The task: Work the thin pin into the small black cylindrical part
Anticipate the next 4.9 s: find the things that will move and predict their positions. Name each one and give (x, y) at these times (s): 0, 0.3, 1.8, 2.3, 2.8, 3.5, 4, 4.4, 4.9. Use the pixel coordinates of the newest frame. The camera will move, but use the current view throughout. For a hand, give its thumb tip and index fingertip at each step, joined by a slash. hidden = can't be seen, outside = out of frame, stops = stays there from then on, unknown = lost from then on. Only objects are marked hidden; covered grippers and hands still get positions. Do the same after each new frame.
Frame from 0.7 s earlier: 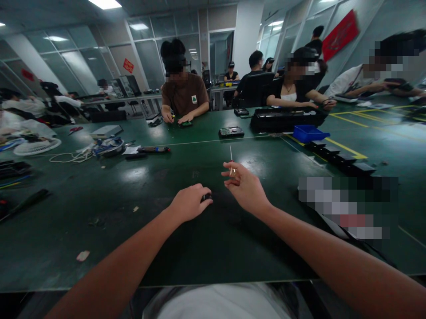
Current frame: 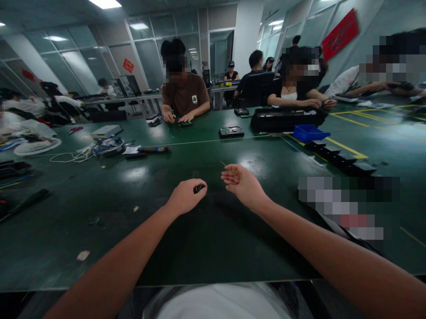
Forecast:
small black cylinder with silver rim: (198, 188) (196, 184) hidden hidden (69, 180) (204, 179) (206, 182) stops
right hand: (226, 188)/(224, 170) (228, 185)/(227, 168) (229, 182)/(225, 169) (228, 177)/(226, 174) (233, 171)/(230, 164) (237, 168)/(235, 164) (228, 173)/(230, 173) (229, 173)/(227, 174) (230, 171)/(225, 171)

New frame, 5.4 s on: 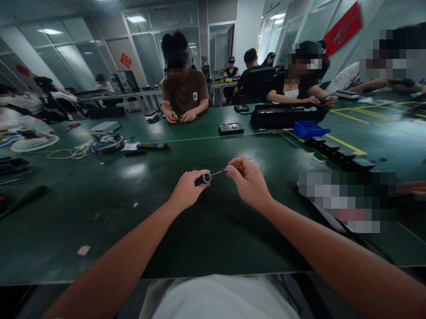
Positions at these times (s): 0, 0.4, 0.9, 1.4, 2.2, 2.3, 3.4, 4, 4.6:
right hand: (229, 167)/(228, 166) (236, 161)/(233, 164) (231, 167)/(228, 169) (228, 168)/(226, 168) (229, 168)/(226, 169) (229, 168)/(227, 168) (227, 173)/(222, 166) (228, 170)/(223, 169) (235, 159)/(232, 167)

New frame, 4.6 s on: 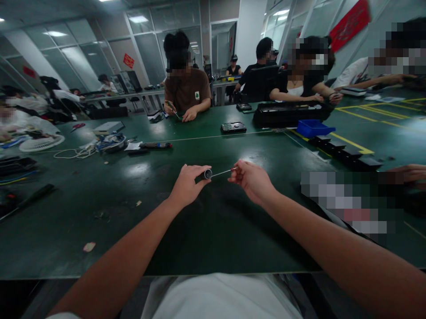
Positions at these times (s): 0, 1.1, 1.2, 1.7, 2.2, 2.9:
left hand: (209, 181)/(212, 169) (209, 186)/(213, 175) (211, 187)/(215, 175) (209, 185)/(212, 174) (210, 187)/(212, 175) (223, 194)/(217, 188)
right hand: (237, 158)/(234, 166) (230, 167)/(230, 170) (229, 168)/(229, 170) (231, 166)/(232, 169) (236, 163)/(234, 166) (234, 164)/(233, 166)

